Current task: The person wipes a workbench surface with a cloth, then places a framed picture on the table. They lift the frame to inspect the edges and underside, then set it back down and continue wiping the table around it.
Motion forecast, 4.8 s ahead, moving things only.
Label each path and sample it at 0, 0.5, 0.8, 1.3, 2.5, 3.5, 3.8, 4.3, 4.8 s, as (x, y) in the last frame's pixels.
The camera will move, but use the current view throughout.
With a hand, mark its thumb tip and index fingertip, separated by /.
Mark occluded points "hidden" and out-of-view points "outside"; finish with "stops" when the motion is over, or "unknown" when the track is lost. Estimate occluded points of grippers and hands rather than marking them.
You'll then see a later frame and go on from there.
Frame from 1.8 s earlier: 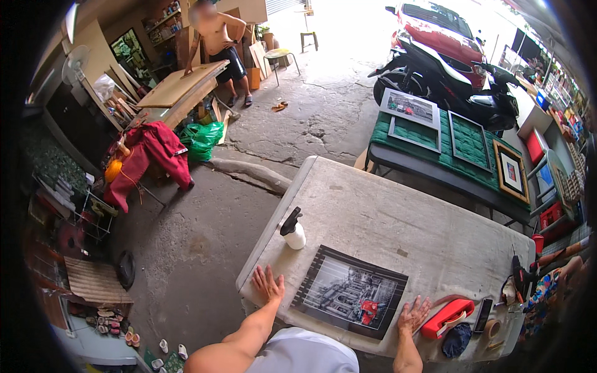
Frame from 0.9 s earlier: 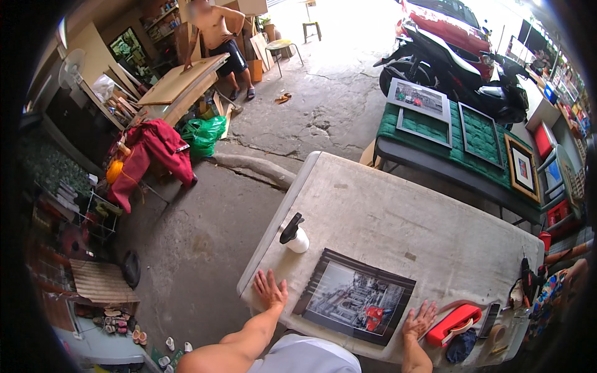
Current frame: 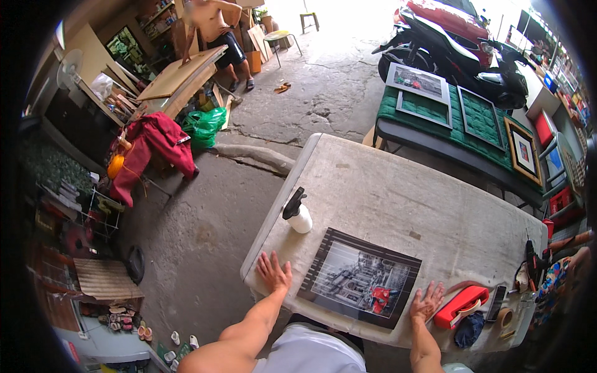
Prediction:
left hand: (287, 264)/(273, 252) (288, 263)/(273, 252) (287, 263)/(272, 252) (285, 262)/(271, 251) (280, 259)/(268, 248) (276, 256)/(264, 246) (276, 256)/(263, 246) (277, 257)/(266, 247) (287, 263)/(272, 252)

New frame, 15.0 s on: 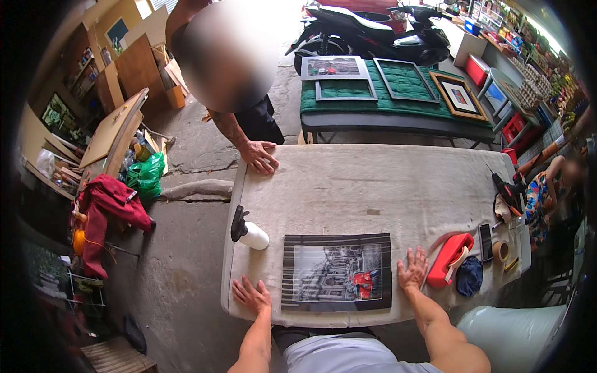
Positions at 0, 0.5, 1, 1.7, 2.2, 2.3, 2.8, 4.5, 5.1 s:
glass-covered red car print with black mat: (337, 272) (337, 272) (337, 272) (337, 272) (337, 272) (337, 271) (338, 269) (402, 209) (416, 200)
right hand: (401, 263)/(412, 249) (400, 262)/(411, 249) (401, 262)/(412, 248) (401, 261)/(413, 248) (390, 289)/(393, 285) (387, 291)/(391, 287) (388, 287)/(389, 286) (486, 241)/(480, 238) (492, 242)/(489, 241)

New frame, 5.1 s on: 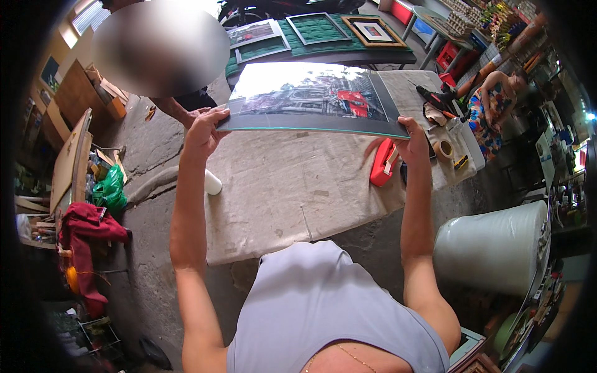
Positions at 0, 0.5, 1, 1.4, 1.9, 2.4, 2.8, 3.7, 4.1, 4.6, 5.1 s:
glass-covered red car print with black mat: (312, 99) (320, 97) (314, 92) (314, 92) (297, 101) (288, 170) (289, 189) stops
left hand: (223, 108)/(229, 108) (230, 111)/(234, 111) (224, 90)/(228, 92) (220, 101)/(224, 102) (218, 123)/(220, 121) (241, 201)/(240, 200) (251, 224)/(249, 223) (236, 228)/(218, 225) (238, 230)/(220, 228) (240, 234)/(221, 230) unknown
right hand: (402, 118)/(397, 117) (414, 111)/(410, 111) (403, 122)/(401, 125) (408, 112)/(406, 116) (390, 128)/(380, 124) (351, 178)/(346, 175) (343, 193)/(337, 191) (349, 182)/(348, 175) (345, 187)/(350, 173) stops

